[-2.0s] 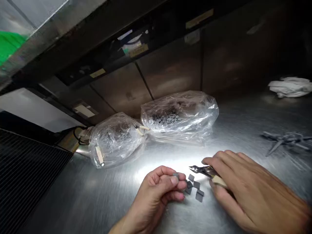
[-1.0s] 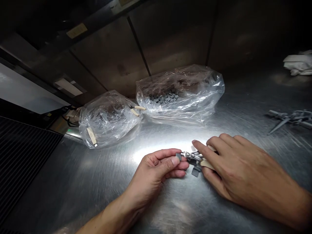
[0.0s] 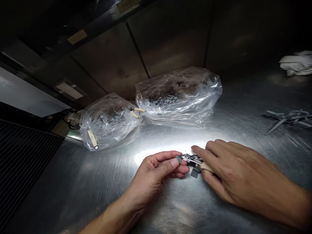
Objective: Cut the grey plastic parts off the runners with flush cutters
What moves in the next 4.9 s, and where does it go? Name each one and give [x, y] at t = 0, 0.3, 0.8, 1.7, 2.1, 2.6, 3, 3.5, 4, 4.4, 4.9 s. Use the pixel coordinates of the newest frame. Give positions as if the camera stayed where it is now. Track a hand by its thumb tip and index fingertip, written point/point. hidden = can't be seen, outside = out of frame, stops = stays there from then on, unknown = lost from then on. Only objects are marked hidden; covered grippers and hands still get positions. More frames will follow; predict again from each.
flush cutters with cream handles: [196, 161] [197, 161] [197, 161] [197, 162] [197, 162] [200, 159] [202, 155] [199, 159] [197, 162] stops
right hand: [205, 164]/[198, 159] [206, 165]/[200, 159] [205, 164]/[198, 158] [206, 164]/[197, 157] [206, 165]/[198, 158] [208, 162]/[198, 155] [208, 158]/[197, 148] [208, 160]/[195, 151] [206, 161]/[195, 149] [204, 162]/[192, 145] [206, 164]/[192, 146]

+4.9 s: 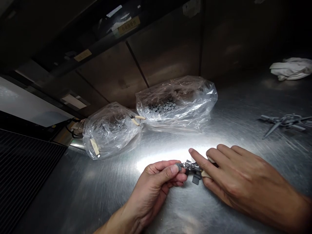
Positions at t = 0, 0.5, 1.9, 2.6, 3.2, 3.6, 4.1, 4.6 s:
left hand: [181, 166]/[180, 162] [182, 166]/[182, 164] [183, 169]/[181, 160] [185, 169]/[183, 161] [184, 169]/[184, 162] [184, 168]/[182, 161] [185, 169]/[183, 162] [187, 170]/[184, 162]
right hand: [206, 170]/[192, 153] [206, 170]/[192, 154] [205, 168]/[194, 156] [206, 170]/[196, 158] [208, 169]/[194, 157] stops

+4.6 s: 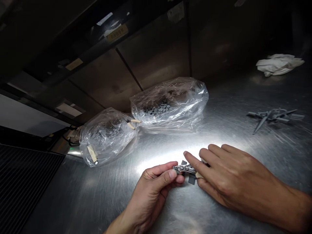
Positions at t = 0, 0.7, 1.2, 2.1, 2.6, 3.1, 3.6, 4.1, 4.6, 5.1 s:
flush cutters with cream handles: [192, 170] [195, 159] [194, 164] [196, 160] [197, 167] [193, 178] [198, 171] [208, 170] [204, 178] [197, 169]
small grey plastic square part: [175, 170] [174, 166] [172, 166] [171, 166] [169, 166] [167, 167] [168, 169] [173, 176] hidden hidden
small grey plastic square part: hidden [189, 170] [189, 170] [189, 170] [189, 170] [189, 171] [188, 171] [186, 170] [183, 178] [177, 175]
left hand: [180, 171]/[178, 164] [176, 169]/[175, 162] [173, 168]/[174, 162] [172, 167]/[171, 162] [167, 164]/[171, 161] [165, 163]/[168, 164] [167, 169]/[172, 162] [175, 174]/[181, 167] [181, 180]/[184, 174] [174, 171]/[180, 169]
right hand: [199, 170]/[187, 157] [202, 162]/[190, 151] [203, 165]/[188, 154] [203, 162]/[190, 151] [205, 170]/[198, 172] [198, 176]/[191, 181] [196, 172]/[187, 174] [192, 172]/[186, 170] [188, 182]/[181, 177] [205, 162]/[188, 159]

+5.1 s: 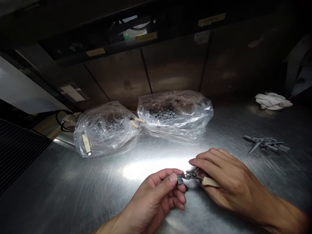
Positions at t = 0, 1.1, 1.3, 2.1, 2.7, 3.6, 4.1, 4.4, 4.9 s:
flush cutters with cream handles: [198, 177] [195, 177] [195, 178] [195, 179] [196, 177] [192, 181] [193, 181] [195, 173] [195, 175]
small grey plastic square part: [180, 179] [178, 177] [178, 178] [177, 178] [177, 175] [176, 176] [177, 176] [175, 175] [175, 173]
left hand: [179, 174]/[183, 174] [177, 172]/[183, 172] [177, 172]/[183, 172] [179, 173]/[184, 173] [177, 171]/[181, 171] [178, 171]/[181, 173] [178, 171]/[182, 173] [175, 171]/[180, 168] [172, 168]/[175, 173]
right hand: [206, 172]/[191, 166] [205, 169]/[192, 165] [203, 171]/[192, 164] [204, 174]/[192, 166] [203, 173]/[191, 165] [199, 176]/[189, 171] [201, 179]/[191, 174] [202, 173]/[192, 167] [202, 173]/[192, 168]

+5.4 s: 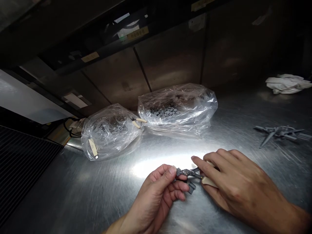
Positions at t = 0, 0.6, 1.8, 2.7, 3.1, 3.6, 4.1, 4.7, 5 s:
flush cutters with cream handles: [197, 174] [199, 173] [199, 174] [199, 194] [204, 185] [204, 178] [202, 173] stops
small grey plastic square part: [178, 172] [181, 173] [181, 174] [169, 171] hidden hidden hidden hidden hidden
small grey plastic square part: [191, 188] [191, 188] [191, 188] [187, 180] [186, 177] [183, 176] stops
left hand: [177, 167]/[178, 173] [183, 172]/[184, 167] [183, 173]/[185, 168] [169, 167]/[172, 165] [190, 179]/[196, 185] [185, 177]/[185, 168] [182, 173]/[184, 169] [184, 175]/[185, 170] [185, 174]/[185, 171]
right hand: [205, 173]/[194, 162] [207, 171]/[196, 163] [208, 175]/[197, 167] [202, 189]/[193, 195] [197, 186]/[191, 182] [209, 177]/[194, 171] [210, 170]/[198, 167] [212, 168]/[202, 168] [211, 168]/[202, 168]

